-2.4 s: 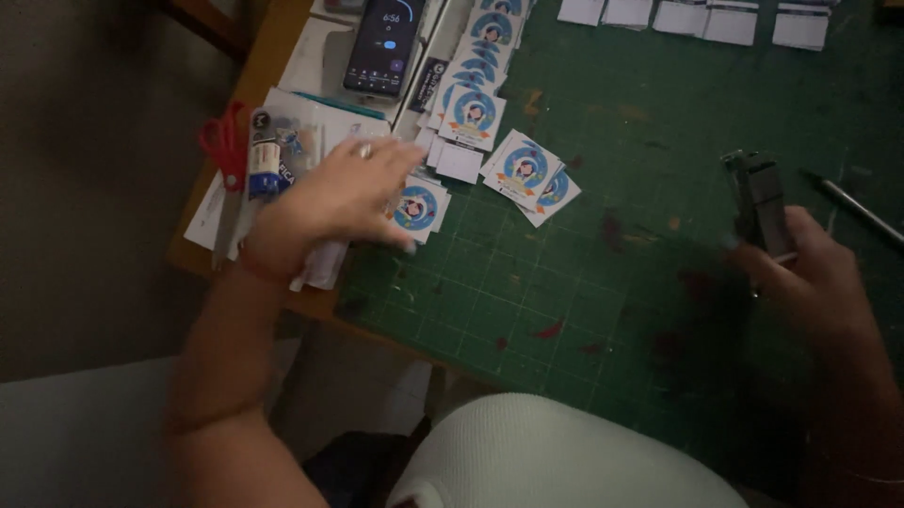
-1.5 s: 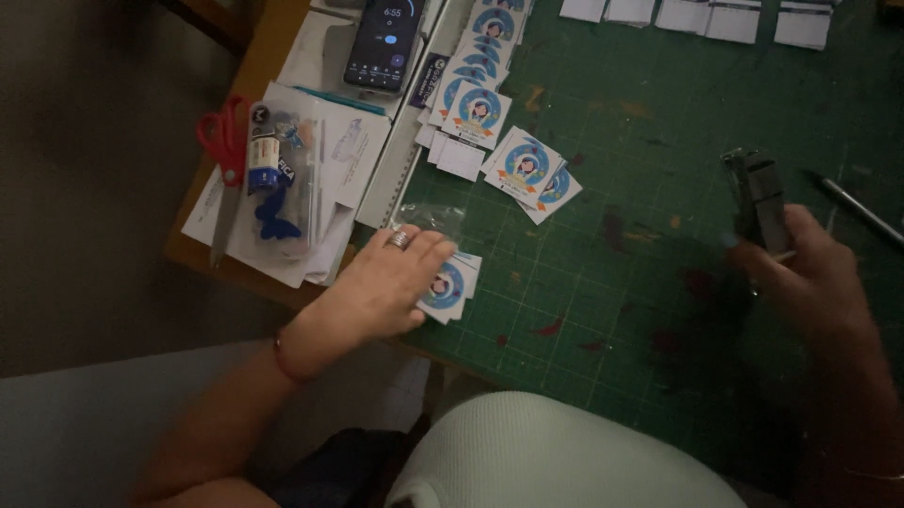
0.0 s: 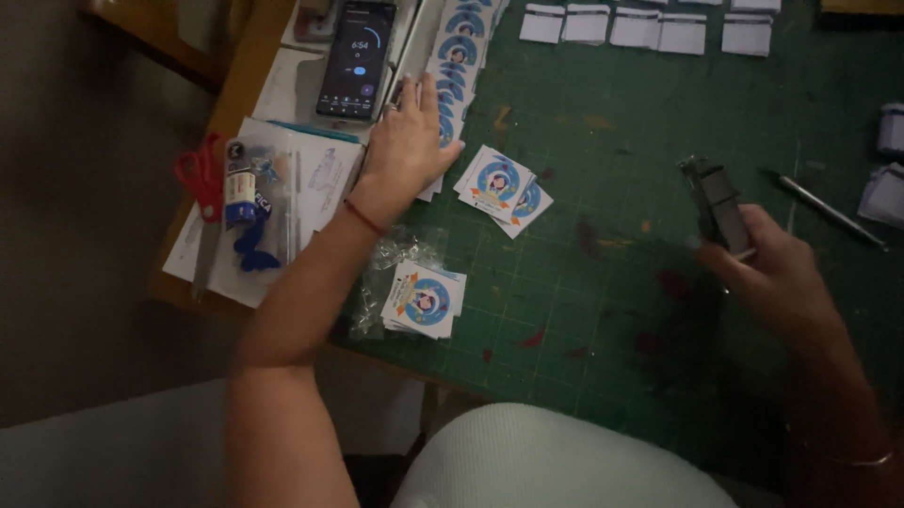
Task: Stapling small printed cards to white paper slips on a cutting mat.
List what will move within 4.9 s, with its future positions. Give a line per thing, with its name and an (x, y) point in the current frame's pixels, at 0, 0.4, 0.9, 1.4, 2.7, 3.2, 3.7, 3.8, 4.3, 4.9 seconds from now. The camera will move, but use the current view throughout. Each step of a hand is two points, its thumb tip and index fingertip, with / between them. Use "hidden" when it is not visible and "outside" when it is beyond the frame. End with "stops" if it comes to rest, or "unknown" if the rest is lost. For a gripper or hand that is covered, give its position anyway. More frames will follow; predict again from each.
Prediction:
overlapping row of stapled cards: (455, 71) (456, 69) (449, 82) (448, 86) (463, 59) (460, 58) (457, 60) (457, 59) (458, 57) (465, 54)
left hand: (461, 144)/(426, 73) (466, 136)/(428, 69) (384, 134)/(390, 80) (391, 142)/(395, 97) (474, 92)/(431, 27) (485, 96)/(424, 22) (464, 135)/(427, 53) (463, 132)/(424, 49) (477, 122)/(427, 40) (481, 111)/(450, 35)

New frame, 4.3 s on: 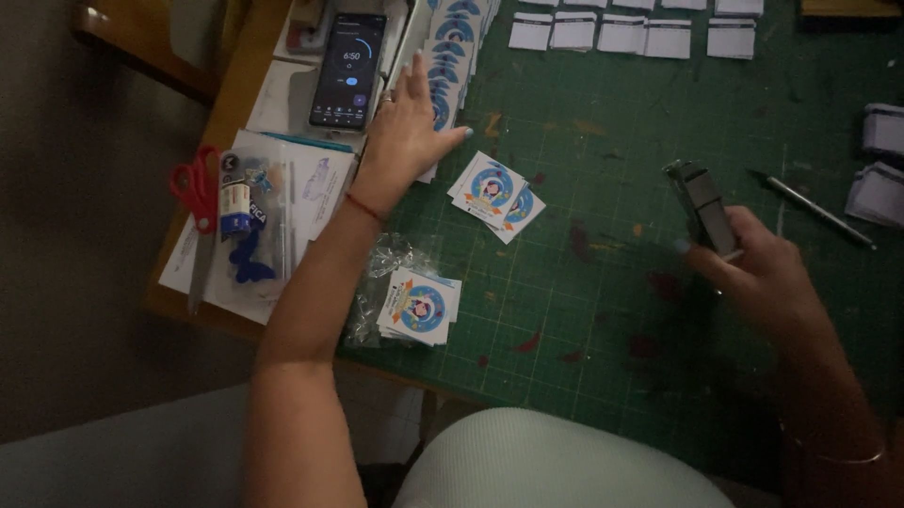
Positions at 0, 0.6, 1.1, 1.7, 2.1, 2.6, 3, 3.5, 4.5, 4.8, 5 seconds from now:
metal plier stapler: (706, 209) (709, 210) (716, 205) (711, 209) (722, 207) (734, 207) (787, 205) outside (836, 263) (860, 279) (860, 279)
stack of printed cards on clear plastic wrapper: (420, 308) (420, 308) (420, 308) (426, 267) (424, 251) (430, 247) stops
small loose pile of printed cards: (501, 199) (501, 199) (501, 199) (501, 199) (501, 199) (509, 205) (516, 208) (522, 203) (562, 181) (591, 162) (591, 162)
printed card with blue round logo: (489, 188) (489, 188) (489, 188) (489, 188) (489, 188) (497, 194) (507, 198) (514, 191) (539, 180) (544, 173) (548, 168)
left hand: (468, 131)/(415, 52) (471, 120)/(439, 47) (409, 345)/(454, 246) (409, 301)/(446, 221) (404, 278)/(440, 202) (459, 238)/(501, 177) (486, 206)/(528, 169) (475, 234)/(530, 171) (520, 204)/(549, 152) (574, 186)/(605, 132) (635, 161)/(665, 109)
right hand: (689, 248)/(694, 225) (692, 247)/(698, 225) (701, 249)/(712, 220) (698, 246)/(710, 222) (710, 248)/(718, 220) (717, 248)/(729, 219) (758, 246)/(773, 224) outside (799, 289)/(851, 261) (808, 252)/(852, 221) (856, 197)/(864, 184)

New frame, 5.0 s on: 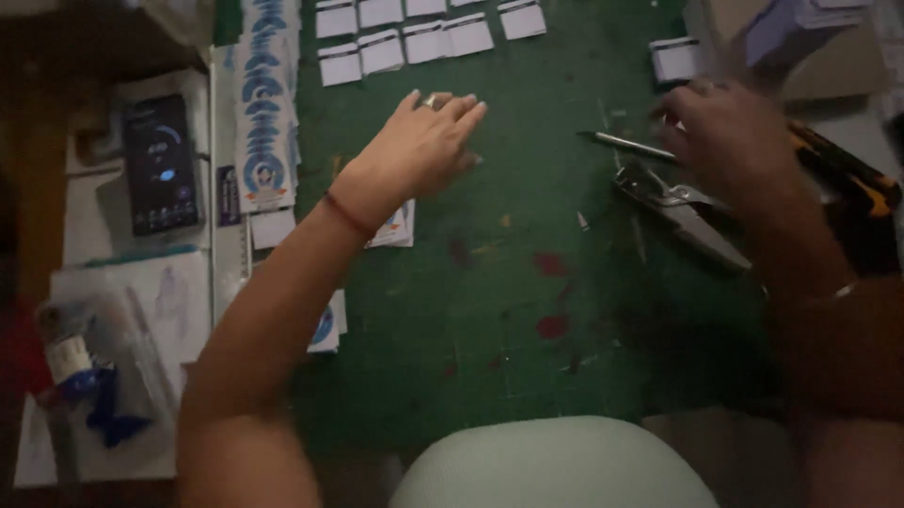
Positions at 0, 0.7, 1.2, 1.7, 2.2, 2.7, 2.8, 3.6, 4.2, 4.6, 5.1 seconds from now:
silver craft knife: (638, 145) (639, 59) (619, 35) (617, 35) (601, 28) (646, 72) (647, 93) (628, 142) stops
white paper slip pad with black stripe: (521, 20) (521, 20) (530, 18) (533, 16) (536, 11) (537, 70) (537, 79) (540, 223) (515, 244) stops
left hand: (476, 159)/(483, 103) (475, 47)/(506, 15) (497, 38)/(529, 4) (494, 35)/outside (513, 17)/(523, 27) outside outside (533, 257)/(547, 238) (489, 252)/(496, 241) (489, 253)/(493, 245) (490, 251)/(491, 248)
right hand: (663, 130)/(666, 116) (659, 75)/(655, 67) (626, 36)/(622, 39) (616, 33)/(607, 41) (602, 24)/(593, 31) (659, 81)/(654, 79) (661, 108)/(658, 103) (562, 227)/(549, 239) (540, 240)/(530, 233) (536, 244)/(531, 240) (530, 242)/(534, 241)

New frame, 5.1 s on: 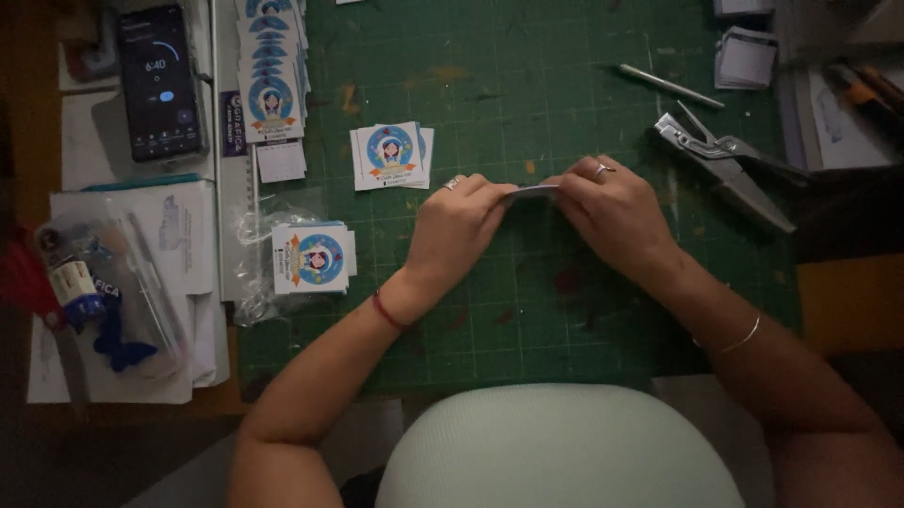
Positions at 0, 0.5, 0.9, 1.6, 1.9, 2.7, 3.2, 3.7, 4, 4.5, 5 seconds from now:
white paper slip pad with black stripe: (533, 192) (531, 184) (543, 174) (542, 178) (540, 179) (537, 187) (551, 176) (545, 188) (542, 190) (533, 186) (534, 184)
printed card with blue round logo: (390, 152) (390, 152) (390, 152) (386, 152) (386, 154) (465, 149) (468, 167) stops
left hand: (508, 198)/(509, 196) (506, 196)/(508, 198) (446, 172)/(450, 138) (377, 175)/(370, 121) (375, 150)/(376, 140) (456, 170)/(453, 127) (477, 173)/(476, 129) (519, 200)/(526, 197) (522, 202)/(522, 200) (516, 199)/(510, 212) (505, 195)/(508, 193)
right hand: (552, 192)/(555, 192) (556, 190)/(554, 190) (572, 183)/(565, 184) (578, 180)/(568, 186) (579, 179)/(569, 183) (575, 190)/(564, 194) (592, 173)/(582, 172) (575, 189)/(565, 179) (566, 189)/(560, 181) (567, 195)/(558, 194) (568, 196)/(558, 202)

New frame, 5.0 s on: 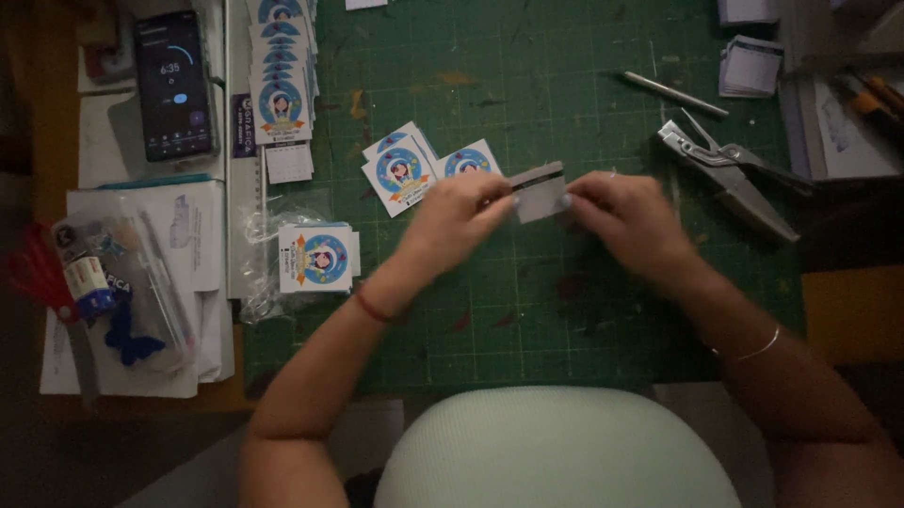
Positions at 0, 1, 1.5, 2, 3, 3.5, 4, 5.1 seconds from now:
white paper slip pad with black stripe: (538, 192) (563, 183) (536, 212) (536, 214) (535, 218) (542, 216) (544, 207) (539, 216)
printed card with blue round logo: (468, 167) (493, 171) (511, 171) (509, 167) (508, 164) (508, 168) (484, 149) (507, 176)
left hand: (510, 202)/(513, 200) (481, 189)/(478, 168) (505, 183)/(501, 170) (501, 180)/(496, 161) (497, 195)/(486, 145) (500, 191)/(499, 167) (471, 163)/(476, 146) (502, 193)/(502, 178)
right hand: (572, 205)/(562, 210) (601, 186)/(589, 189) (568, 209)/(561, 215) (569, 212)/(561, 218) (565, 217)/(555, 227) (574, 213)/(563, 223) (579, 207)/(569, 219) (570, 212)/(565, 216)

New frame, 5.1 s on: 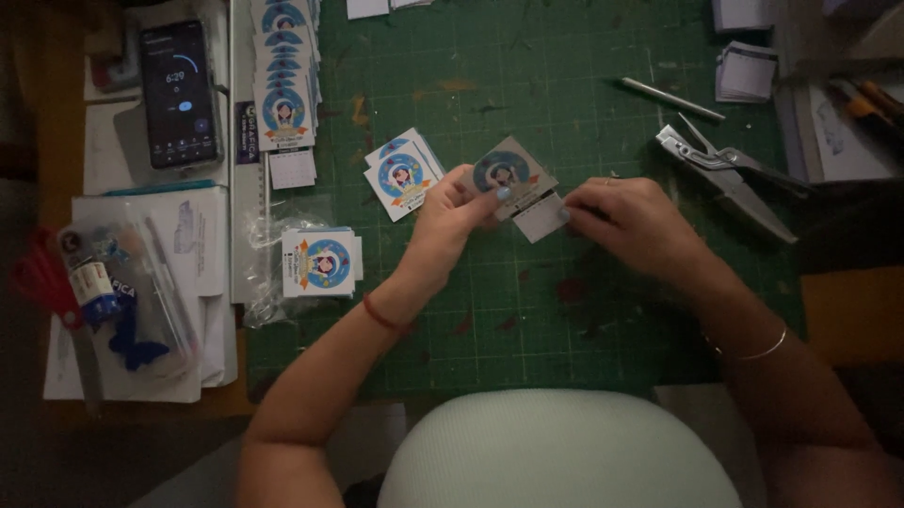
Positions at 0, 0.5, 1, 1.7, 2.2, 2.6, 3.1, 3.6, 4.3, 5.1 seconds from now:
white paper slip pad with black stripe: (540, 217) (537, 223) (531, 226) (533, 230) (546, 238) (550, 243) (550, 242) (546, 224) (541, 224) (526, 207)
printed card with blue round logo: (508, 178) (508, 173) (508, 173) (510, 175) (519, 183) (518, 190) (519, 189) (509, 175) (507, 173) (483, 159)
left hand: (504, 195)/(503, 180) (507, 191)/(501, 176) (508, 190)/(501, 173) (504, 195)/(501, 171) (512, 202)/(514, 184) (515, 220)/(521, 222) (518, 220)/(522, 226) (517, 207)/(518, 213) (523, 203)/(519, 209) (490, 195)/(499, 182)
right hand: (571, 213)/(566, 217) (570, 218)/(565, 225) (563, 222)/(555, 232) (555, 220)/(543, 225) (554, 208)/(543, 213) (556, 209)/(547, 217) (558, 209)/(548, 217) (557, 216)/(546, 232) (550, 219)/(539, 231) (712, 205)/(742, 160)

